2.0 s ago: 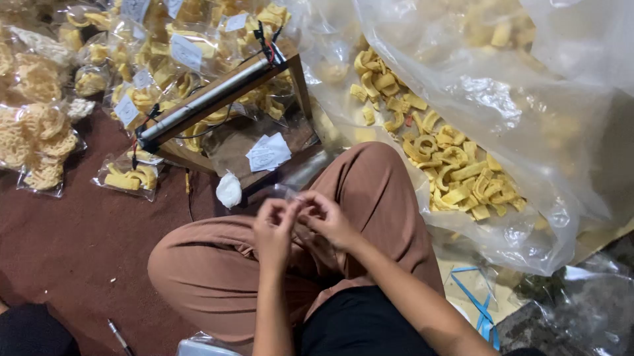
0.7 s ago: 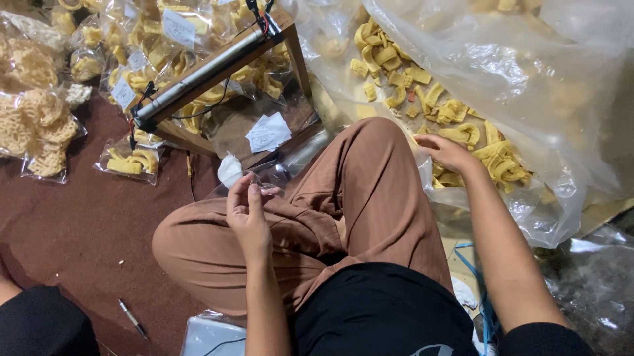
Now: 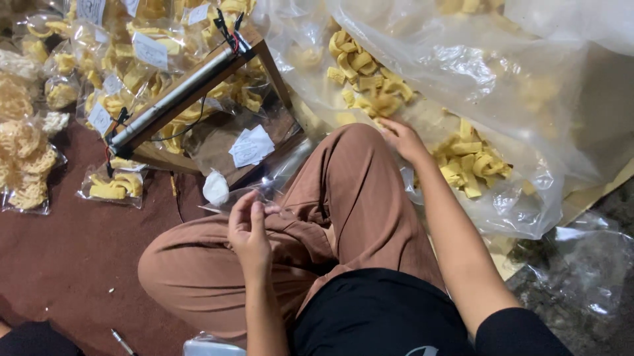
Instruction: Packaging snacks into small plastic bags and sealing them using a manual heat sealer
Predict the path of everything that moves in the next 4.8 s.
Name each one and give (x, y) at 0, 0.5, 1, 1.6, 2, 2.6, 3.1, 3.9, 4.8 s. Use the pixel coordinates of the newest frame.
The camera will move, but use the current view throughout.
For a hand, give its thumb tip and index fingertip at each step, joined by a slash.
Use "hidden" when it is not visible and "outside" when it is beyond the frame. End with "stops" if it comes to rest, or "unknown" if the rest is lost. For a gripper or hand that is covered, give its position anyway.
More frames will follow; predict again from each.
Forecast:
small clear plastic bag: (246, 200) (251, 198) (249, 207) (286, 174) (317, 223) (291, 179) (288, 177) (249, 185) (275, 200)
yellow snack strip: hidden hidden (440, 131) (293, 169) (323, 225) (299, 184) (301, 179) (259, 183) hidden
yellow snack strip: hidden hidden hidden (420, 119) (420, 119) (390, 105) (300, 138) (344, 231) (246, 212)
left hand: (255, 203)/(253, 191) (269, 202)/(267, 191) (268, 207)/(265, 194) (289, 180)/(274, 159) (315, 235)/(311, 202) (296, 205)/(288, 200) (277, 201)/(276, 198) (251, 199)/(240, 200) (278, 215)/(274, 193)
right hand: (378, 129)/(378, 118) (418, 161)/(416, 141) (430, 144)/(431, 133) (296, 191)/(301, 161) (329, 204)/(323, 208) (386, 120)/(407, 84) (324, 145)/(324, 101) (338, 238)/(334, 216) (304, 189)/(291, 190)

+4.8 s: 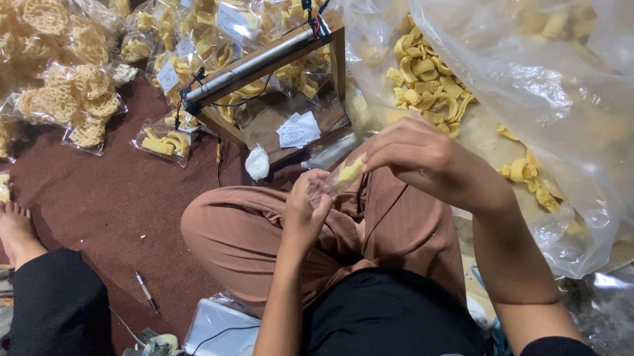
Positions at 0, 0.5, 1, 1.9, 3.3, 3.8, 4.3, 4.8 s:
small clear plastic bag: (335, 180) (335, 174) (350, 184) (332, 150) (339, 142) (321, 150) (326, 141) (321, 158)
yellow snack strip: hidden hidden (366, 192) hidden (323, 155) hidden hidden hidden
yellow snack strip: (351, 171) (339, 171) (361, 165) (334, 148) hidden hidden hidden hidden
long yellow snack strip: hidden hidden hidden (421, 120) (350, 131) (331, 145) (331, 133) (328, 157)
left hand: (326, 197)/(327, 176) (324, 193)/(318, 169) (342, 201)/(333, 172) (331, 172)/(323, 149) (317, 176)/(306, 151) (299, 165)/(255, 147) (293, 165)/(289, 155) (289, 159)/(289, 158)
right hand: (378, 171)/(365, 170) (346, 196)/(345, 161) (348, 153)/(348, 147) (448, 139)/(445, 129) (373, 112)/(386, 121) (358, 142)/(366, 118) (354, 154)/(359, 127) (344, 141)/(346, 140)

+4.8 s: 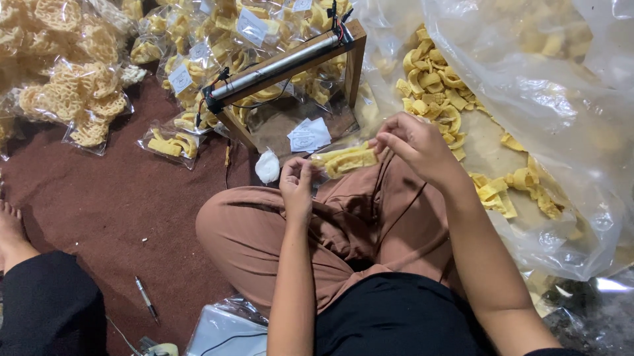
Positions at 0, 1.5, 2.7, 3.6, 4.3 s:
small clear plastic bag: (344, 160) (319, 149) (302, 136) (309, 150) (318, 143)
long yellow snack strip: (351, 159) (334, 156) (299, 139) (307, 155) (304, 143)
curled yellow snack piece: hidden hidden (306, 114) (311, 128) (341, 126)
left hand: (308, 162)/(308, 161) (330, 185)/(312, 147) (301, 163)/(283, 135) (316, 172)/(299, 137) (280, 150)/(274, 143)
right hand: (373, 142)/(374, 142) (451, 121)/(467, 111) (331, 151)/(311, 122) (322, 145)/(322, 140) (367, 116)/(355, 105)

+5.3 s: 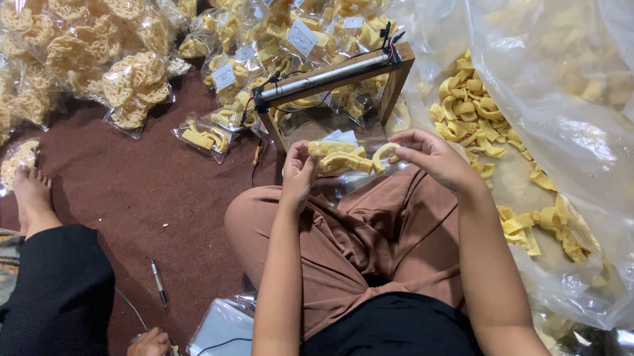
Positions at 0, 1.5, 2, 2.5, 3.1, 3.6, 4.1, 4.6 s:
small clear plastic bag: (352, 156) (348, 133) (369, 174) (316, 157) (307, 150) (309, 151) (325, 150) (381, 175)
long yellow snack strip: (336, 149) (330, 134) (330, 149) (329, 164) (324, 158) (325, 158) (346, 162) (349, 160)
curled yellow snack piece: (384, 155) (351, 123) (371, 178) (306, 146) (297, 143) (297, 139) (310, 136) (335, 138)
white paper label: hidden hidden hidden hidden (336, 146) (335, 143) (363, 144) (405, 170)
left hand: (311, 154)/(310, 149) (314, 153)/(302, 151) (355, 186)/(333, 137) (308, 169)/(298, 137) (294, 160)/(290, 139) (292, 157)/(290, 136) (328, 180)/(298, 140) (371, 199)/(379, 140)
right hand: (394, 153)/(390, 137) (398, 135)/(393, 123) (373, 166)/(372, 160) (354, 134)/(359, 128) (336, 161)/(339, 147) (333, 146)/(334, 134) (376, 140)/(371, 133) (421, 162)/(402, 148)

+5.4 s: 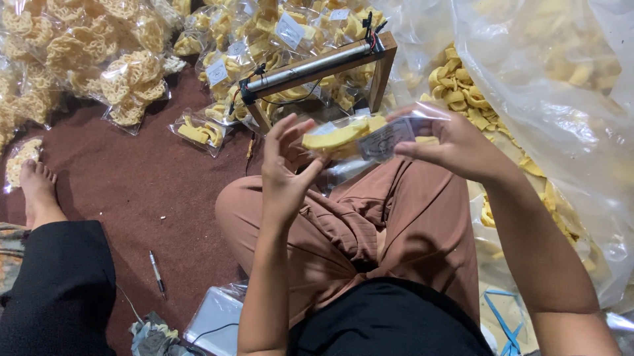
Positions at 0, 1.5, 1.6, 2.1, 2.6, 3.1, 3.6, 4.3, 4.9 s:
small clear plastic bag: (357, 138) (345, 144) (349, 149) (358, 137) (358, 140) (360, 136) (361, 146) (348, 141) (340, 143)
long yellow snack strip: (335, 137) (322, 135) (330, 137) (351, 120) (349, 123) (336, 126) (342, 138) (327, 131) (321, 133)
curled yellow snack piece: (374, 125) (389, 136) (376, 150) (376, 137) (383, 139) (387, 135) (390, 139) (365, 134) (356, 137)
white paper label: (385, 139) (405, 147) (401, 157) (396, 140) (403, 150) (426, 131) (417, 139) (399, 141) (396, 139)
left hand: (324, 162)/(291, 111) (325, 155)/(293, 122) (331, 155)/(298, 123) (330, 157)/(313, 124) (327, 154)/(311, 130) (323, 158)/(306, 138) (334, 166)/(314, 135) (318, 161)/(302, 142) (304, 156)/(286, 144)
right hand: (396, 153)/(392, 120) (422, 166)/(413, 138) (418, 173)/(406, 155) (411, 152)/(402, 140) (414, 159)/(406, 155) (443, 131)/(441, 122) (427, 143)/(423, 132) (409, 135)/(400, 129) (403, 141)/(394, 134)

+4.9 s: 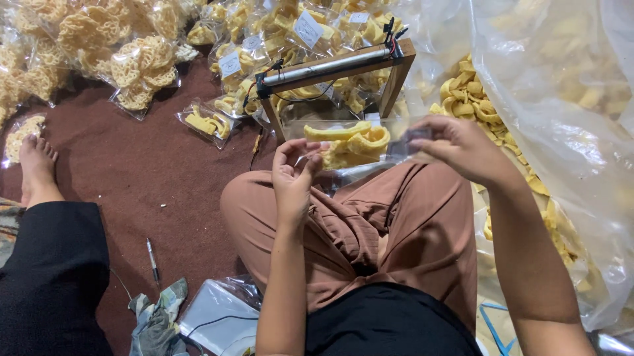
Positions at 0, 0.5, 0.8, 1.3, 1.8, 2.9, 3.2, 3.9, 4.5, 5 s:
small clear plastic bag: (355, 143) (361, 146) (356, 151) (383, 144) (361, 164) (390, 143) (394, 138) (382, 143) (380, 147) (392, 161)
long yellow snack strip: (337, 133) (343, 136) (336, 139) hidden hidden (365, 150) (368, 126) (367, 127) hidden hidden
curled yellow snack piece: (371, 139) (377, 144) (370, 146) (385, 136) (358, 164) (421, 144) (423, 125) (400, 148) (377, 142) (391, 158)
white paper label: (410, 144) (402, 155) (382, 157) hidden hidden hidden hidden hidden hidden hidden
left hand: (318, 154)/(301, 140) (317, 154)/(313, 149) (322, 156)/(319, 153) (332, 170)/(305, 146) (359, 192)/(331, 136) (325, 167)/(335, 151) (332, 161)/(334, 154) (334, 163)/(334, 159) (363, 179)/(342, 146) (378, 193)/(372, 141)
right hand: (418, 147)/(409, 139) (416, 155)/(407, 152) (405, 156)/(397, 148) (392, 119)/(390, 117) (363, 151)/(364, 149) (447, 154)/(429, 129) (448, 148)/(441, 115) (426, 161)/(419, 142) (399, 135)/(392, 130) (399, 135)/(399, 140)

